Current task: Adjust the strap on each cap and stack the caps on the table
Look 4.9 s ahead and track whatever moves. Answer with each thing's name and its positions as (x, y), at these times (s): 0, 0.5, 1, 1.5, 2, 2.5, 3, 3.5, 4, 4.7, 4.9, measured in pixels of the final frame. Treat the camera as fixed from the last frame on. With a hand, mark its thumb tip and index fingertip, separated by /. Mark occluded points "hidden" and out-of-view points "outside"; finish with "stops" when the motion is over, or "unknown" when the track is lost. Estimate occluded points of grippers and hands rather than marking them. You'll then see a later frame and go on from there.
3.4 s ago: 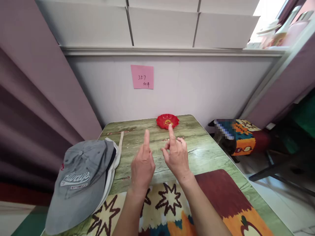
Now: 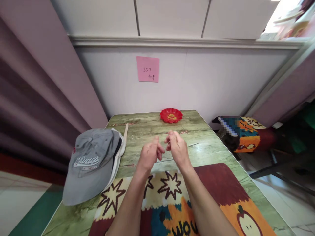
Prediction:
gray "Always" baseball cap: (91, 163) (91, 163) (91, 163) (98, 158) (76, 154) (168, 187) (178, 178) (169, 181) (173, 162) (167, 168) (166, 168)
left hand: (158, 137)/(164, 153) (122, 171)/(122, 172) (94, 163)/(90, 165) (98, 153)/(94, 156) (62, 139)/(55, 147) (161, 165)/(158, 173) (155, 161)/(155, 168) (157, 150)/(155, 152) (152, 164)/(155, 163) (162, 183)/(165, 172) (156, 178)/(161, 170)
right hand: (171, 132)/(167, 141) (170, 175)/(173, 183) (170, 178)/(172, 183) (170, 178)/(172, 183) (170, 178)/(173, 183) (184, 168)/(170, 165) (194, 160)/(177, 160) (185, 178)/(177, 169) (189, 164)/(188, 154) (168, 190)/(171, 177) (170, 171)/(171, 170)

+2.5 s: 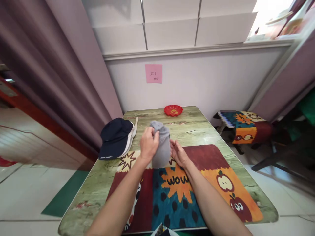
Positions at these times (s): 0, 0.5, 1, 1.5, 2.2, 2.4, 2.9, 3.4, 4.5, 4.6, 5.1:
gray "Always" baseball cap: (161, 144) (172, 148) (164, 146) (169, 138) (164, 142) (164, 143) (164, 135) stops
left hand: (158, 132)/(155, 136) (156, 136)/(156, 142) (156, 125)/(155, 128) (153, 137)/(155, 137) (161, 153)/(163, 147) (157, 150)/(161, 146) (161, 135)/(159, 131) (160, 129)/(159, 128) (164, 130)/(164, 127) (164, 129)/(163, 127) (162, 128)/(160, 125)
right hand: (175, 140)/(166, 140) (184, 136)/(172, 137) (175, 146)/(171, 141) (181, 141)/(181, 135) (163, 153)/(166, 146) (167, 145)/(168, 144) (167, 127)/(170, 128) (168, 123)/(169, 124) (164, 122)/(165, 129) (167, 120)/(165, 127) (167, 126)/(166, 130)

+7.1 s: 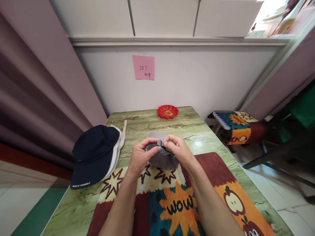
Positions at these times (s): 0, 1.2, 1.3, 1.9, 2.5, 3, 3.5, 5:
gray "Always" baseball cap: (161, 153) (162, 152) (161, 150) (157, 148) stops
left hand: (161, 148)/(159, 142) (157, 147)/(154, 143) (155, 146)/(152, 142) (156, 145)/(154, 141) (160, 149)/(159, 145) (159, 148)/(156, 146) (153, 142)/(151, 148) (156, 144)/(157, 149)
right hand: (164, 143)/(165, 147) (169, 153)/(175, 158) (169, 149)/(172, 153) (160, 144)/(159, 144) (161, 144)/(161, 146) (157, 148)/(157, 142) (157, 147)/(155, 142) (161, 142)/(156, 140)

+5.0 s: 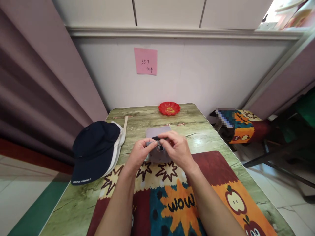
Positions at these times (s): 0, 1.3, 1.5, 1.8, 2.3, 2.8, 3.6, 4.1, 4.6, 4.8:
left hand: (158, 142)/(158, 147) (159, 144)/(159, 144) (161, 144)/(159, 144) (161, 145)/(160, 144) (164, 147)/(163, 146) (164, 148)/(161, 147) (162, 148)/(159, 147) (160, 146)/(159, 146) stops
right hand: (163, 140)/(158, 138) (165, 137)/(164, 141) (166, 137)/(166, 141) (166, 140)/(165, 143) (167, 144)/(165, 147) (166, 144)/(165, 148) (165, 146)/(161, 147) (163, 145)/(159, 146) (161, 150)/(157, 144) (161, 147)/(158, 143)

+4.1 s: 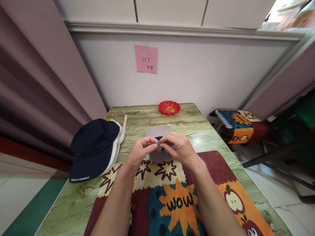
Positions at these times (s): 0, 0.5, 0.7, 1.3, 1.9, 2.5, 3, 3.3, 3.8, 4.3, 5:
left hand: (160, 145)/(159, 145) (160, 144)/(159, 145) (160, 144)/(159, 145) (161, 141)/(157, 146) (157, 140)/(156, 141) (155, 143)/(154, 145) (155, 145)/(155, 147) (154, 145)/(153, 147) (153, 145)/(151, 148) (154, 147)/(151, 150) (139, 155)/(149, 147)
right hand: (163, 144)/(159, 145) (160, 149)/(157, 142) (161, 146)/(158, 142) (163, 144)/(158, 139) (161, 145)/(158, 140) (166, 141)/(165, 142) (162, 143)/(162, 146) (165, 144)/(162, 140) (168, 145)/(170, 148) (164, 142)/(167, 148) (181, 151)/(167, 146)

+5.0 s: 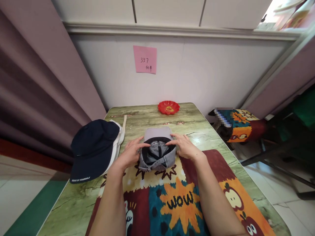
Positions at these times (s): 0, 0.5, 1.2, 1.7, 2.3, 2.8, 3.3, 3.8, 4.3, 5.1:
gray "Always" baseball cap: (157, 149) (154, 150) (156, 156) (150, 155) (157, 146) (159, 144) (164, 148) (161, 147) (158, 148) (158, 151)
left hand: (139, 154)/(149, 147) (128, 138)/(134, 135) (124, 137)/(146, 122) (133, 136)/(142, 127) (135, 131)/(148, 122) (137, 134)/(146, 127) (142, 135)/(152, 129) (137, 136)/(148, 125) (133, 134)/(146, 125) (134, 137)/(137, 133)
right hand: (180, 151)/(167, 145) (177, 133)/(171, 137) (186, 123)/(169, 125) (172, 129)/(165, 128) (173, 129)/(168, 127) (176, 126)/(168, 125) (188, 125)/(170, 123) (180, 126)/(171, 125) (174, 133)/(169, 130) (175, 133)/(173, 130)

